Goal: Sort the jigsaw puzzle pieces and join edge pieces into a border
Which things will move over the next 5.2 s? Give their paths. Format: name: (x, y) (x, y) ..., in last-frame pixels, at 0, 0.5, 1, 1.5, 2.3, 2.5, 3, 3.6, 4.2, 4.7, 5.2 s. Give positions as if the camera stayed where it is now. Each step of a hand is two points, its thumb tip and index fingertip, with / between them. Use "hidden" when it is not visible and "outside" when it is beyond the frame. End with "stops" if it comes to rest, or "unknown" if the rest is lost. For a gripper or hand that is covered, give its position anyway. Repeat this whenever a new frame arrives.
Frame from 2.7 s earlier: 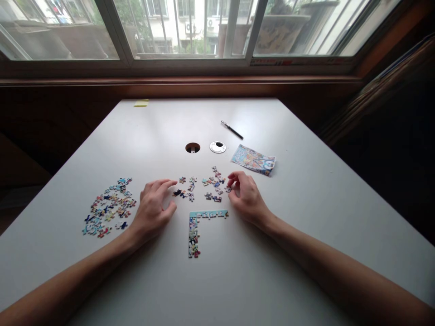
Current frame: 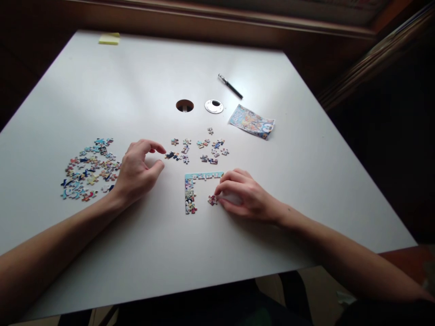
pink and red puzzle piece: (213, 200) (216, 200) (234, 160) hidden hidden hidden (234, 159) stops
pale multicolored puzzle piece: (225, 151) (225, 151) (225, 151) (225, 151) (227, 155) (216, 176) (204, 223) (196, 227) (187, 221) stops
right hand: (222, 200)/(215, 198) (221, 203)/(219, 200) (239, 160)/(236, 159) (228, 153)/(227, 148) (226, 152)/(227, 151) (217, 175)/(215, 172) (220, 214)/(215, 214) (205, 223)/(202, 223) (197, 219)/(192, 217) (201, 221)/(191, 218) (207, 209)/(200, 204)

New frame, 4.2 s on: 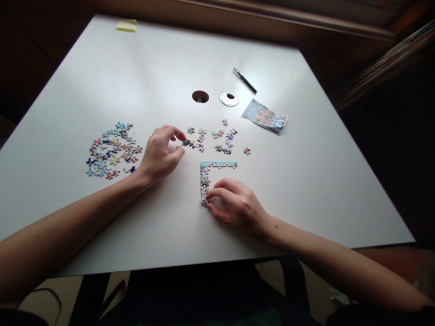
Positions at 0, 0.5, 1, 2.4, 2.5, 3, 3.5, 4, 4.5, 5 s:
white and purple puzzle piece: (201, 148) (201, 148) (201, 148) (201, 148) (201, 148) (201, 148) (201, 148) (201, 148) (200, 150) (195, 158)
left hand: (178, 148)/(185, 142) (178, 148)/(185, 142) (183, 150)/(186, 147) (201, 200)/(209, 174) (202, 198)/(207, 174) (175, 150)/(155, 158) (179, 152)/(158, 159) (184, 153)/(189, 151) (189, 160)/(206, 156) (193, 157)/(193, 157)
right hand: (213, 202)/(208, 200) (217, 204)/(207, 201) (223, 193)/(218, 187) (239, 173)/(235, 171) (240, 173)/(237, 171) (258, 151)/(257, 150) (250, 152)/(247, 148) stops

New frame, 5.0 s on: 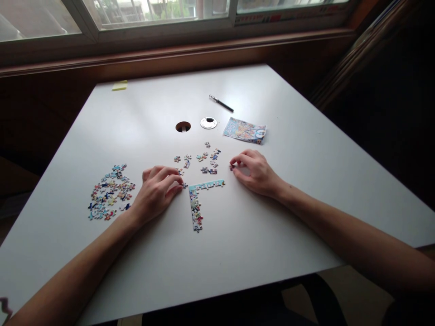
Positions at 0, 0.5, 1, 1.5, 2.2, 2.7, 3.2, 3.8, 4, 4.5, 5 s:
pale multicolored puzzle piece: (198, 227) (197, 228) (196, 216) (196, 216) (199, 214) stops
white and purple puzzle piece: (184, 185) (190, 191) (187, 185) hidden hidden hidden hidden (203, 221) (205, 215) (201, 220) (201, 219)
L-shaped puzzle border section: (193, 189) (194, 189) (194, 181) stops
left hand: (180, 184)/(180, 185) (185, 195)/(186, 194) (184, 190)/(183, 187) (179, 188)/(185, 191) (194, 211)/(200, 182) (195, 212)/(201, 183) (187, 203)/(198, 201) (195, 215)/(199, 215) (184, 205)/(188, 207) (196, 223)/(199, 218) (196, 222)/(199, 220)
right hand: (235, 169)/(231, 165) (211, 229)/(195, 208) (207, 228)/(192, 202) (219, 196)/(212, 184) (228, 179)/(224, 177) (227, 179)/(224, 177) (223, 195)/(219, 190) (212, 221)/(211, 222) (211, 215)/(214, 220) (207, 218)/(212, 222) (207, 219)/(211, 222)

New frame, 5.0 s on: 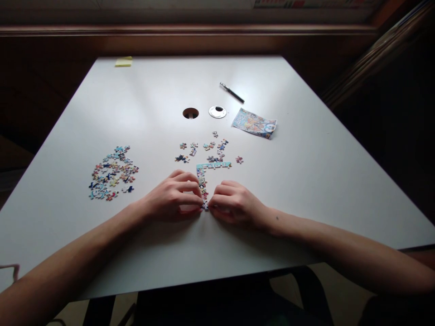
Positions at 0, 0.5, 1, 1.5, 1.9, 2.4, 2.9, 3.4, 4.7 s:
left hand: (201, 209)/(203, 207) (200, 209)/(202, 208) (200, 209)/(205, 208) (183, 176)/(169, 181) (188, 183)/(172, 185) (188, 184)/(173, 186) (189, 183)/(174, 186) (188, 163)/(191, 154) (188, 156)/(189, 157)
right hand: (212, 207)/(215, 211) (213, 206)/(215, 211) (212, 213)/(214, 212) (235, 179)/(253, 184) (233, 182)/(250, 184) stops

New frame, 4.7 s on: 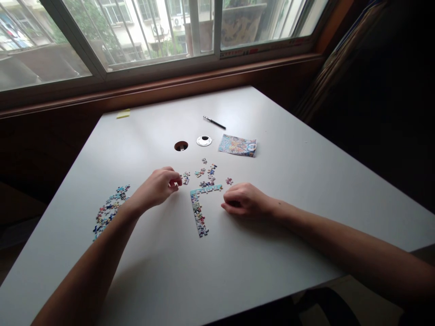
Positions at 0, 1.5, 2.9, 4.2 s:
blue puzzle piece: (175, 185) hidden (204, 191) (187, 180)
left hand: (181, 186)/(183, 188) (184, 179)/(188, 178) (203, 194)/(208, 189) (181, 177)/(189, 180)
right hand: (226, 206)/(240, 206) (225, 206)/(240, 206) (225, 206)/(240, 206) (231, 178)/(231, 180)

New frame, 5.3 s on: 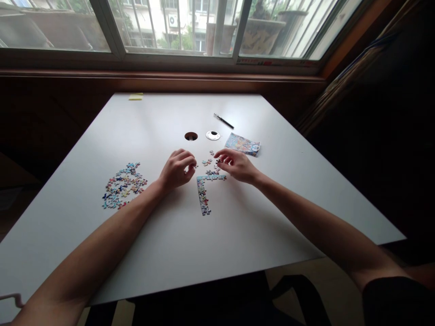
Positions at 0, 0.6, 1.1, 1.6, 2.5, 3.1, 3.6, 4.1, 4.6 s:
blue puzzle piece: (196, 166) (221, 182) (218, 183) (210, 219) stops
left hand: (193, 167)/(195, 170) (218, 186)/(221, 180) (214, 187)/(215, 183) (205, 220)/(206, 217) (205, 218)/(205, 215) (202, 218)/(206, 219) (200, 218)/(206, 217) (206, 217)/(211, 198) (205, 218)/(211, 196)
right hand: (217, 166)/(215, 162) (227, 181)/(227, 180) (225, 186)/(224, 183) (219, 214)/(217, 215) (219, 219)/(213, 218) (218, 219)/(212, 219) (218, 218)/(212, 218) (218, 217)/(215, 217) (225, 186)/(221, 182)

